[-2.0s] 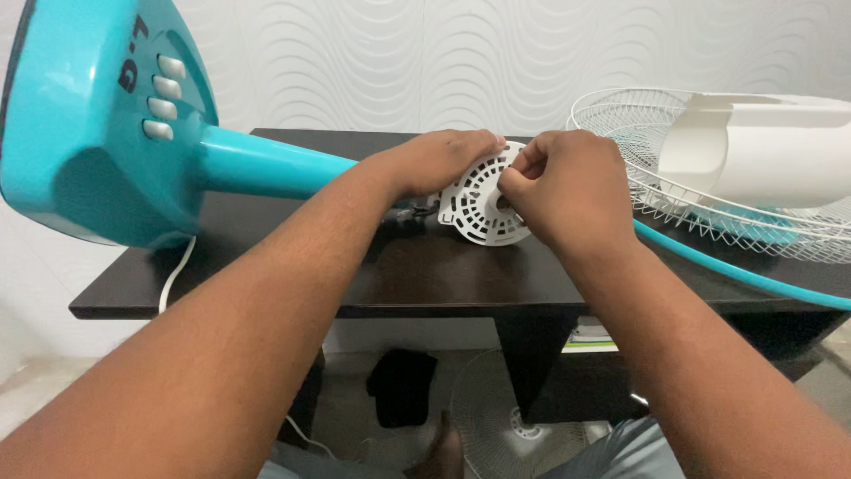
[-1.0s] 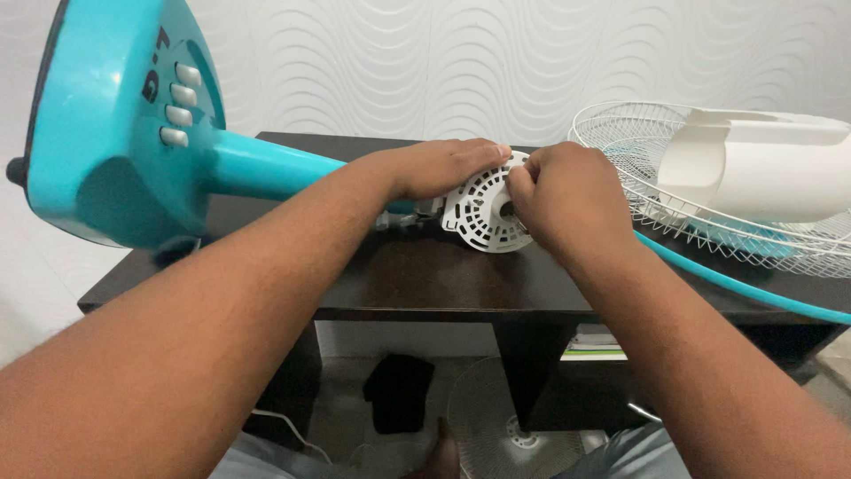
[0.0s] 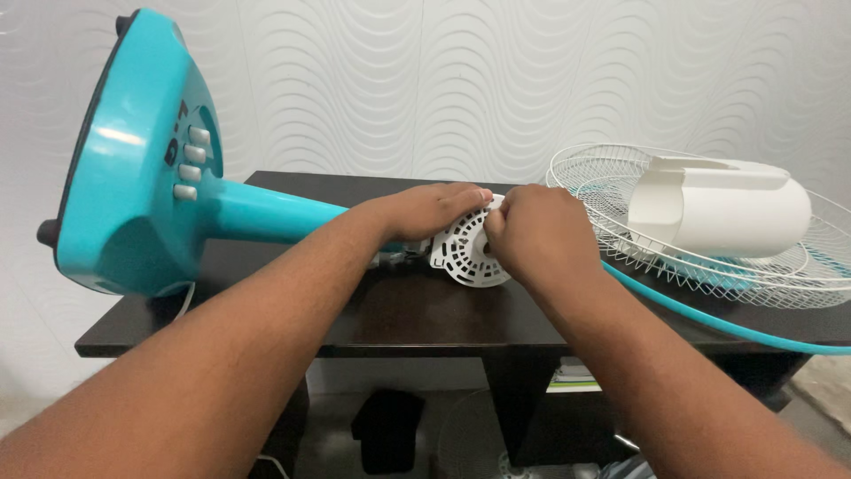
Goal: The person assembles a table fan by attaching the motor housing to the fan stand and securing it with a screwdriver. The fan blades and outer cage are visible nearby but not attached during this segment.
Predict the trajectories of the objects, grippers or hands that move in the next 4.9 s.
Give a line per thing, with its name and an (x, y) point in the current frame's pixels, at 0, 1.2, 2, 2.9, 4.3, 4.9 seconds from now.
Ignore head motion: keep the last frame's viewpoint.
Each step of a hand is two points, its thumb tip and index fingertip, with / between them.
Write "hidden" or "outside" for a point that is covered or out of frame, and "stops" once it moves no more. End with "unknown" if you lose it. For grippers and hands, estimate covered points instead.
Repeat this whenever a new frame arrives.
teal table fan with white motor cover: (237, 210) (236, 220) (243, 220) (234, 229) (238, 226) (236, 220)
yellow screwdriver: hidden hidden hidden (540, 279) (595, 255) (537, 236)
left hand: (482, 194)/(488, 200) (483, 198)/(488, 208) (485, 201)/(481, 207) (485, 231)/(481, 202) (492, 220)/(476, 195) (490, 216)/(478, 193)
right hand: (493, 214)/(506, 227) (492, 224)/(501, 212) (527, 234)/(538, 235) (543, 297)/(564, 298) (607, 268)/(617, 273) (547, 247)/(548, 232)

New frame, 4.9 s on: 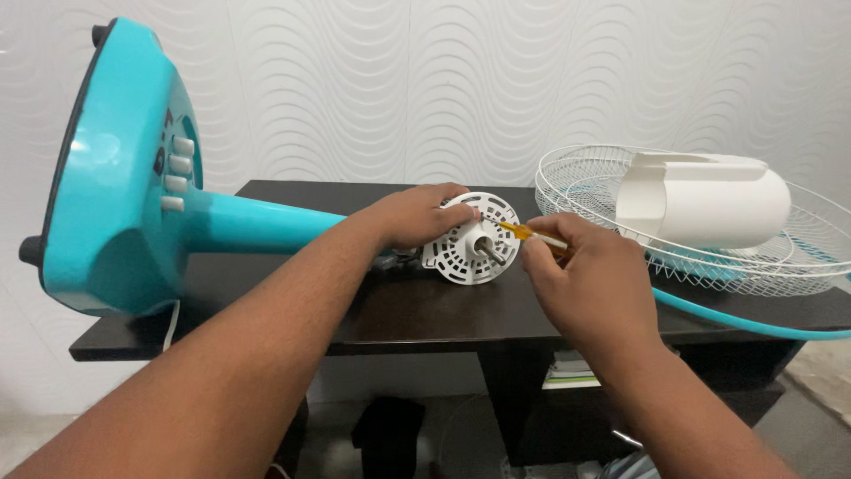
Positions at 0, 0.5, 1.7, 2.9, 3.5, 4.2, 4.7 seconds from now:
left hand: (475, 214)/(464, 191) (474, 211)/(460, 189) (473, 205)/(465, 187) (476, 192)/(465, 192) stops
right hand: (530, 242)/(531, 228) (524, 244)/(532, 229) (511, 245)/(533, 234) (525, 226)/(533, 245) (522, 225)/(533, 239) (518, 226)/(530, 239) (524, 228)/(537, 241)

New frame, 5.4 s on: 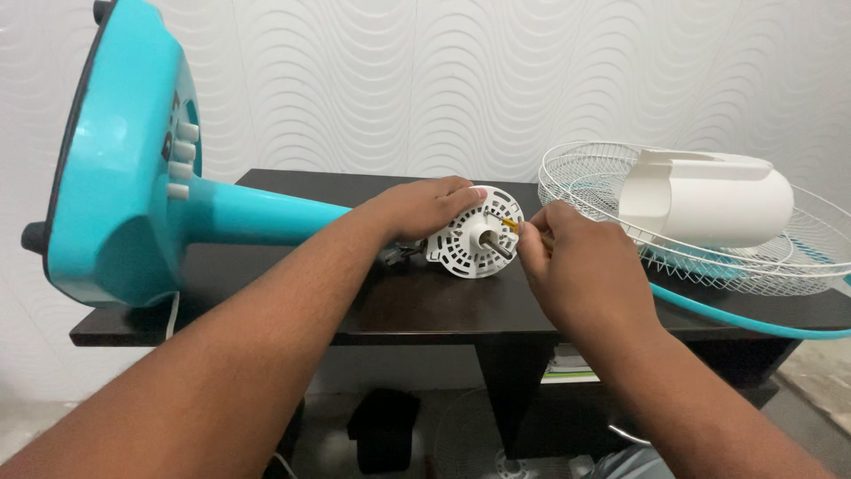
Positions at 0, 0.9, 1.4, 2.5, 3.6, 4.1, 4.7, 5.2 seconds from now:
yellow screwdriver: (513, 225) (522, 231) (507, 221) (534, 216) (517, 220) (530, 218) (527, 226) (517, 223)
left hand: (481, 192)/(473, 194) (477, 191)/(471, 198) (477, 194)/(470, 202) (480, 214)/(466, 192) (476, 223)/(469, 189) stops
right hand: (523, 230)/(537, 238) (519, 241)/(547, 228) (510, 217)/(536, 239) (542, 224)/(572, 207) (528, 216)/(546, 235) (540, 229)/(565, 213) (545, 246)/(564, 228) (530, 230)/(549, 248)

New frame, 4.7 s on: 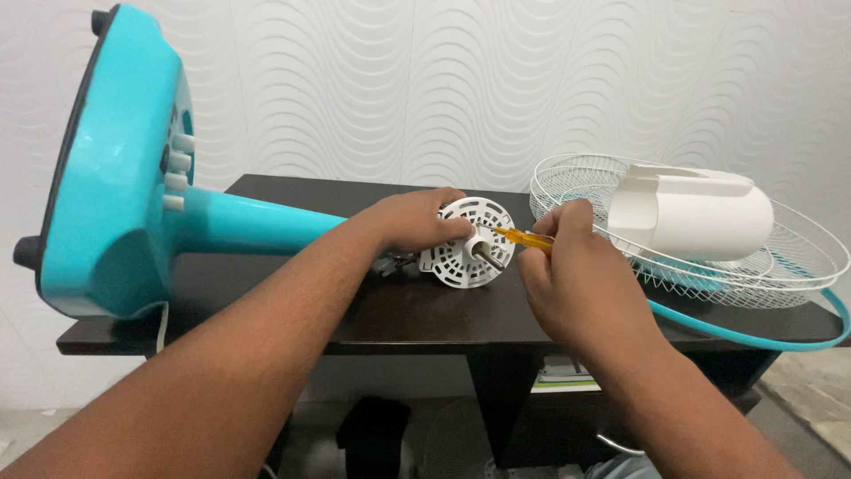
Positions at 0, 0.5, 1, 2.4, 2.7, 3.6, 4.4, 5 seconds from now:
yellow screwdriver: (520, 237) (510, 234) (520, 233) (501, 233) (498, 232) stops
left hand: (464, 235)/(458, 201) (466, 235)/(459, 200) (466, 233)/(461, 201) (473, 232)/(470, 207) (475, 233)/(474, 208) (472, 235)/(476, 213) (468, 237)/(472, 218) (468, 237)/(469, 218)
right hand: (538, 257)/(556, 239) (524, 241)/(542, 259) (526, 248)/(549, 236) (504, 249)/(525, 253) (511, 237)/(517, 272) (506, 241)/(520, 266) (511, 246)/(503, 264) (509, 238)/(507, 238)

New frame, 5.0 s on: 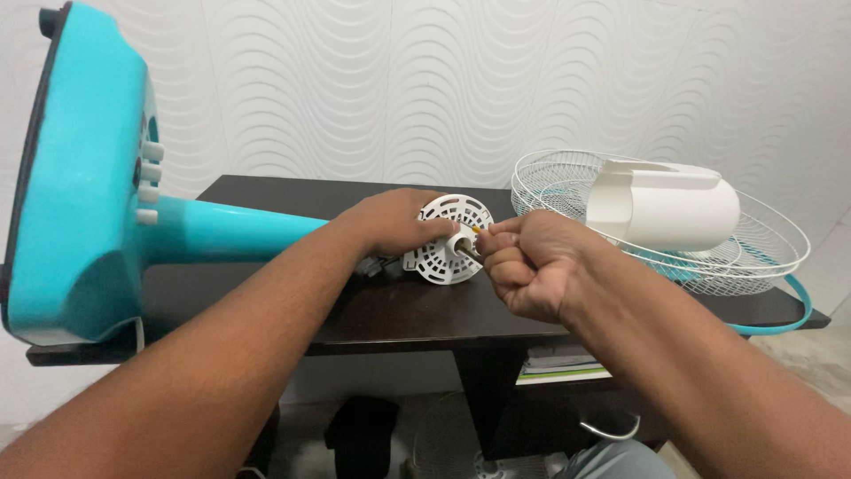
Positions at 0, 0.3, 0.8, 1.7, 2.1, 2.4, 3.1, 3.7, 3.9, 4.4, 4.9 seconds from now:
teal table fan with white motor cover: (194, 232) (194, 230) (196, 223) (177, 218) (173, 218) (173, 219) (176, 220) (183, 236) stops
yellow screwdriver: (477, 230) (475, 231) (497, 242) (535, 268) (522, 268) (518, 271) (518, 271) hidden hidden hidden hidden
small metal screw: hidden hidden hidden hidden hidden hidden hidden (486, 251) (475, 240) (468, 247) (463, 246)
left hand: (451, 230)/(452, 211) (452, 232)/(453, 215) (450, 228)/(452, 204) (447, 225)/(427, 181) (453, 221)/(429, 185) (455, 209)/(426, 188) (438, 183)/(420, 210) (458, 192)/(437, 224) stops
right hand: (492, 231)/(489, 231) (489, 233)/(491, 229) (514, 240)/(487, 253) (539, 287)/(550, 279) (521, 278)/(536, 266) (548, 253)/(556, 251) (571, 292)/(573, 285) (492, 261)/(490, 247) (477, 248)/(482, 235) (469, 254)/(473, 247) (466, 253)/(472, 244)

